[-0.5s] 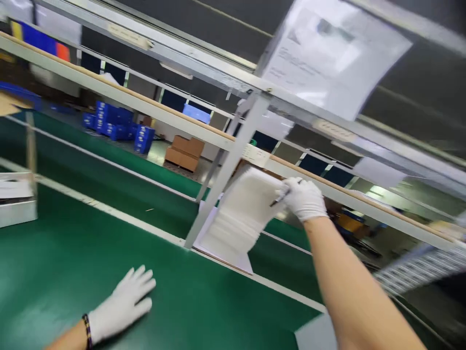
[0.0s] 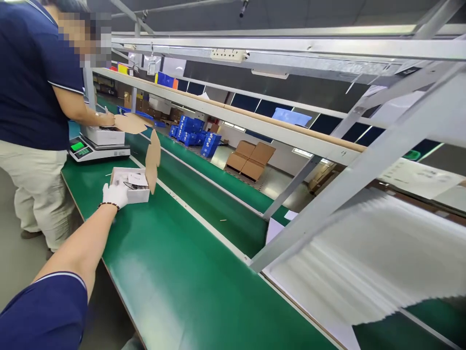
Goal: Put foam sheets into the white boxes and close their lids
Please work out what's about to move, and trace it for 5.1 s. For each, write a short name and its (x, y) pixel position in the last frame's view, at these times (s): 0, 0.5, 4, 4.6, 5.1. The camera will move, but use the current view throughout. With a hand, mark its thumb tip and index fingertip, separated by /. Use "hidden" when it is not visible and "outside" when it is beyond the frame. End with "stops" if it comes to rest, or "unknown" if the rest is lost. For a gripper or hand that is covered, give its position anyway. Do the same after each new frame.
white cardboard box: (131, 185) hidden outside (291, 343) outside

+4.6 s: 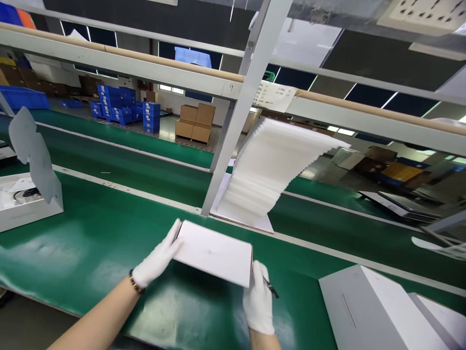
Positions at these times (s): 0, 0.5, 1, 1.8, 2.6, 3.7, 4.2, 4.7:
white cardboard box: (215, 253) (205, 273) (205, 279) (203, 275) (360, 323) stops
white cardboard box: (28, 200) (28, 200) (28, 200) (28, 200) hidden (10, 205) (84, 230) (187, 264)
black pen: (267, 321) (270, 327) (264, 238) (254, 234) (306, 302) hidden hidden hidden
left hand: (186, 226)/(181, 213) (194, 231)/(194, 218) (170, 244)/(193, 249) (172, 263)/(195, 249) (234, 318)/(241, 291) (74, 191)/(62, 201) unknown

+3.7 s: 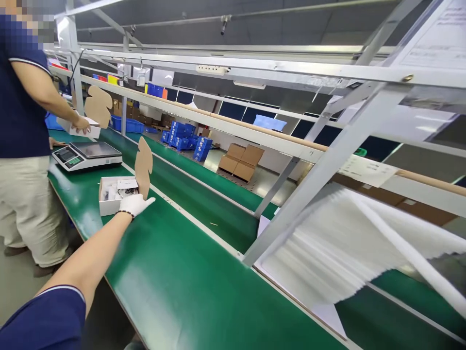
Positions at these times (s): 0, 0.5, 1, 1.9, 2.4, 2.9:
white cardboard box: (120, 194) (161, 233) (246, 315) (264, 334) (273, 334) outside
black pen: hidden hidden hidden (288, 328) outside outside

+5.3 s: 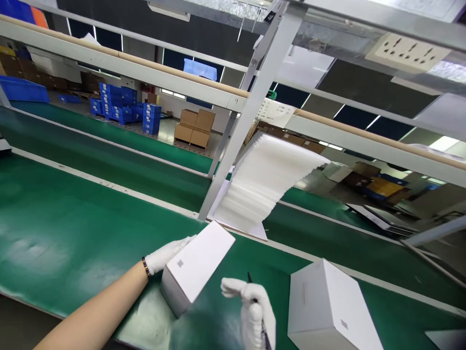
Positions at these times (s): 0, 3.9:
white cardboard box: (198, 267) (305, 300)
black pen: (258, 316) (309, 148)
left hand: (192, 236)/(201, 239) (142, 242)/(143, 232)
right hand: (255, 299)/(241, 293) (296, 147)/(302, 146)

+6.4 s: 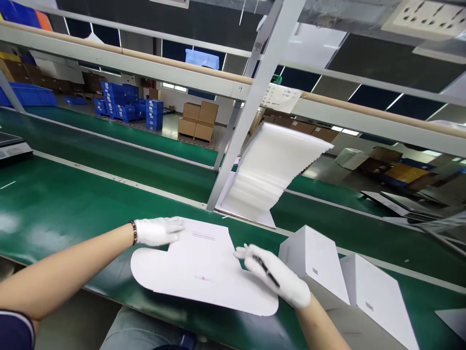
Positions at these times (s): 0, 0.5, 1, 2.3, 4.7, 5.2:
white cardboard box: (202, 262) (198, 276) (209, 248) (207, 263) (358, 300) (358, 300)
black pen: (265, 269) (240, 310) (254, 280) (290, 307) (298, 140) (305, 163)
pair of white foam sheets: hidden hidden hidden hidden (282, 129) (287, 140)
left hand: (183, 243)/(187, 232) (175, 278)/(169, 251) (182, 241)/(179, 224) (187, 234)/(207, 241) (237, 274)/(234, 272) (236, 273)/(235, 273)
right hand: (245, 262)/(243, 263) (229, 298)/(233, 299) (240, 254)/(245, 267) (270, 274)/(252, 264) (293, 136)/(303, 124) (320, 148)/(308, 148)

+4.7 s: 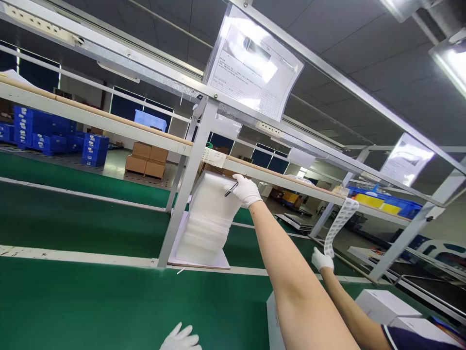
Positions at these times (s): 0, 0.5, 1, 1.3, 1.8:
black pen: (232, 189) (240, 211) outside outside (203, 341)
pair of white foam sheets: (221, 180) (225, 192) (200, 329) (201, 323) (204, 312)
right hand: (228, 186)/(233, 177) (246, 199)/(239, 199) (204, 347)/(202, 327) (209, 348)/(201, 324) (212, 342)/(205, 316)

